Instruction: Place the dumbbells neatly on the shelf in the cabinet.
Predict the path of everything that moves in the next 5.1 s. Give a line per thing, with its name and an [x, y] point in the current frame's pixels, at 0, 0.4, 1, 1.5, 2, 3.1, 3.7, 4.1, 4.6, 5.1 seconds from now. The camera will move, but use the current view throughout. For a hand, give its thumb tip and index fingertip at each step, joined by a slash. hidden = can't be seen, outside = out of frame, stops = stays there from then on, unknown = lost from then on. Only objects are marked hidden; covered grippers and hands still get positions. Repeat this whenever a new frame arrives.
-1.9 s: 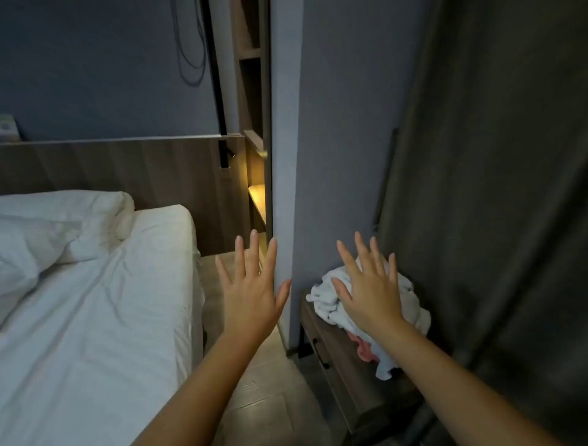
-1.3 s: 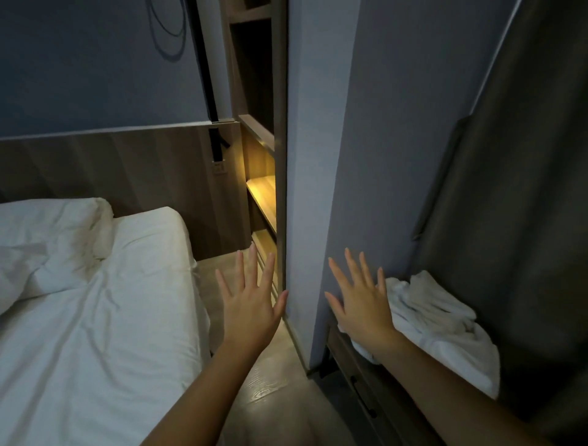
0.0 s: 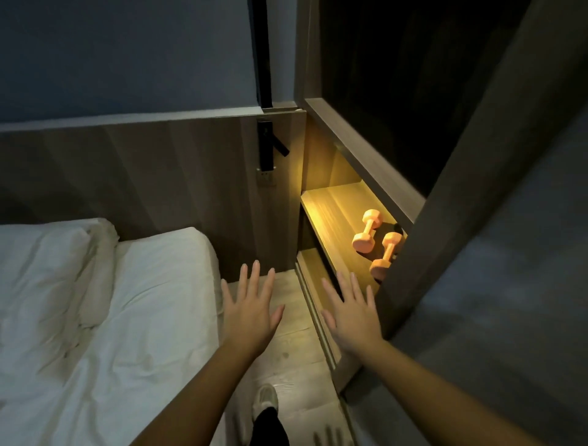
peach dumbbell: [367, 231] [367, 231] [367, 231] [367, 231] [367, 231] [360, 226] [349, 224] [349, 214] [346, 203] [345, 189]
peach dumbbell: [387, 256] [387, 256] [387, 256] [387, 256] [387, 256] [379, 252] [361, 248] [364, 237] [363, 227] [362, 219]
left hand: [286, 302]/[271, 270] [296, 248]/[297, 224] [309, 218]/[316, 203] [302, 233]/[316, 223] [287, 242]/[300, 230] [349, 242]/[362, 234] [335, 237]/[346, 227] [334, 221]/[347, 213] [337, 216]/[345, 206] [336, 200]/[343, 192]
right hand: [319, 306]/[325, 274] [319, 256]/[329, 234] [319, 236]/[332, 225] [312, 247]/[329, 239] [298, 263]/[316, 256] [367, 261]/[379, 259] [340, 256]/[355, 255] [345, 243]/[364, 241] [347, 237]/[359, 226] [346, 228]/[357, 219]

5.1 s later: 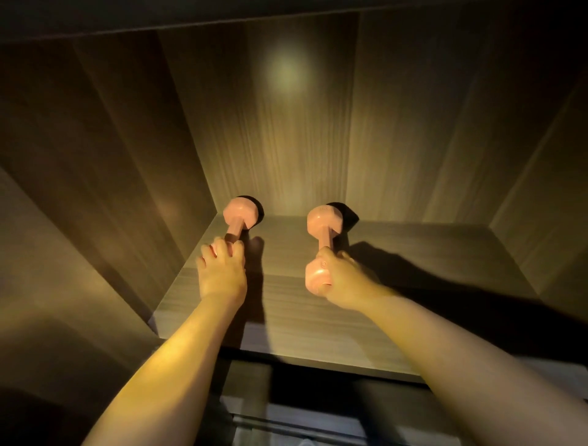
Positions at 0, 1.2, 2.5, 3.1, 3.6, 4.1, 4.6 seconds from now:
peach dumbbell: [233, 234] [208, 226] stops
peach dumbbell: [324, 247] [322, 246] [259, 232] [246, 226] [246, 225] [239, 186] [239, 186]
left hand: [240, 265]/[236, 243] [312, 276]/[297, 240] [265, 266]/[250, 236] [248, 261]/[235, 234] [247, 258]/[233, 227] [303, 273]/[277, 242] outside
right hand: [324, 288]/[317, 257] [332, 298]/[338, 253] [325, 309]/[340, 271] [326, 308]/[339, 270] [325, 308]/[339, 270] [356, 292]/[360, 254] outside

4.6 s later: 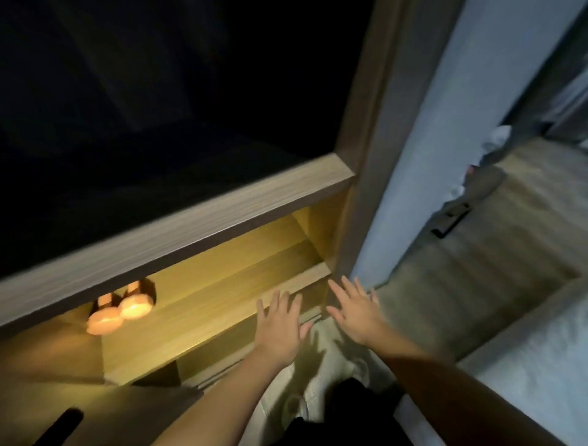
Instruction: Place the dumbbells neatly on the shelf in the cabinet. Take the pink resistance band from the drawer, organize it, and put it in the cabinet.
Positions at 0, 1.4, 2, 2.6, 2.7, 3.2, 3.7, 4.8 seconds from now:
wooden drawer with black handle: [450, 221] [450, 221] [450, 221] [461, 230] [469, 230] [481, 235] stops
pink resistance band with heart handles: hidden hidden hidden [507, 174] [507, 174] [507, 174] [507, 174] [525, 193]
left hand: [310, 316]/[298, 289] [498, 191]/[490, 183] [457, 201]/[463, 192] [458, 199]/[464, 192] [458, 201]/[466, 192] [454, 209]/[458, 196] [476, 223]/[480, 219] [485, 214]/[481, 212]
right hand: [327, 303]/[330, 277] [524, 215]/[524, 203] [459, 222]/[454, 212] [483, 236]/[476, 224] [491, 226]/[495, 226] [512, 239]/[517, 236] [503, 234]/[509, 219] [493, 219]/[491, 215]

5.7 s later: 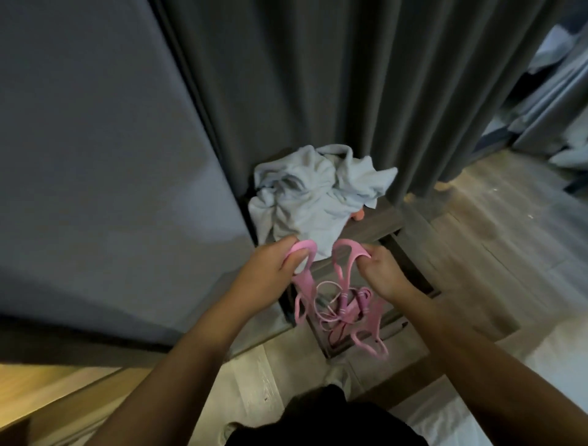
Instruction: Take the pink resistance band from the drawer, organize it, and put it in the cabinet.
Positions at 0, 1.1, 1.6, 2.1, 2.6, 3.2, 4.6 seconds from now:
pink resistance band with heart handles: [304, 280] outside outside outside outside outside outside
pink resistance band with heart handles: [369, 299] outside outside outside outside outside outside
left hand: [305, 249]/[300, 257] outside outside outside outside outside outside
right hand: [361, 257]/[355, 266] outside outside outside outside outside outside

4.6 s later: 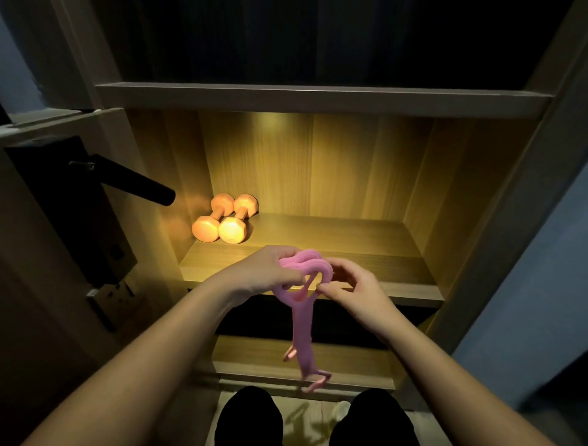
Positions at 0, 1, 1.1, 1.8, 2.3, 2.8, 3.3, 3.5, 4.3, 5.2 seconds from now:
pink resistance band with heart handles: [299, 319] [314, 328] [316, 325] [304, 331] [304, 325] [304, 304] [294, 271] [299, 272] [301, 289] [324, 304]
pink resistance band with heart handles: [304, 322] [317, 328] [318, 325] [307, 331] [307, 325] [305, 302] [295, 269] [299, 269] [301, 286] [324, 301]
left hand: [308, 282]/[313, 272] [302, 267]/[309, 263] [305, 268]/[308, 262] [313, 257]/[308, 247] [314, 272]/[312, 254] [325, 283]/[323, 278] [283, 283]/[277, 290] [271, 291]/[269, 288] [244, 311]/[244, 299] [235, 305]/[236, 301]
right hand: [318, 288]/[316, 265] [325, 273]/[324, 273] [327, 267]/[325, 270] [325, 257]/[323, 255] [318, 262]/[319, 259] [341, 228]/[343, 235] [368, 219]/[368, 226] [376, 226]/[377, 235] [399, 259]/[399, 267] [421, 294]/[416, 300]

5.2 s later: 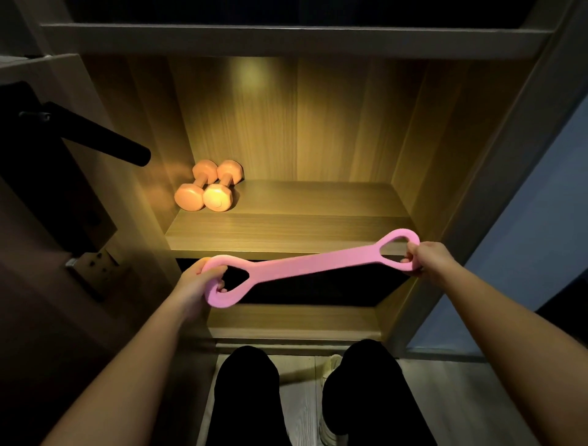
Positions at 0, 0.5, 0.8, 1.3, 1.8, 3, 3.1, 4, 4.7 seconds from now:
pink resistance band with heart handles: [315, 265] [311, 281] [311, 283] [307, 279] [311, 318] [308, 334] [309, 334] [312, 340] [305, 312]
pink resistance band with heart handles: [315, 262] [311, 279] [311, 281] [307, 277] [311, 316] [312, 333] [314, 333] [315, 338] [308, 311]
left hand: [226, 270]/[227, 266] [221, 269]/[224, 272] [217, 259]/[214, 279] [212, 257]/[214, 279] [272, 280]/[285, 293] [309, 327]/[310, 327] [308, 328]/[310, 327] [300, 323]/[288, 322] [302, 283]/[295, 276]
right hand: [409, 250]/[405, 256] [408, 269]/[401, 267] [401, 261]/[402, 267] [398, 260]/[395, 262] [350, 295]/[351, 293] [319, 336]/[318, 319] [319, 337]/[318, 318] [323, 340]/[317, 307] [322, 283]/[314, 277]

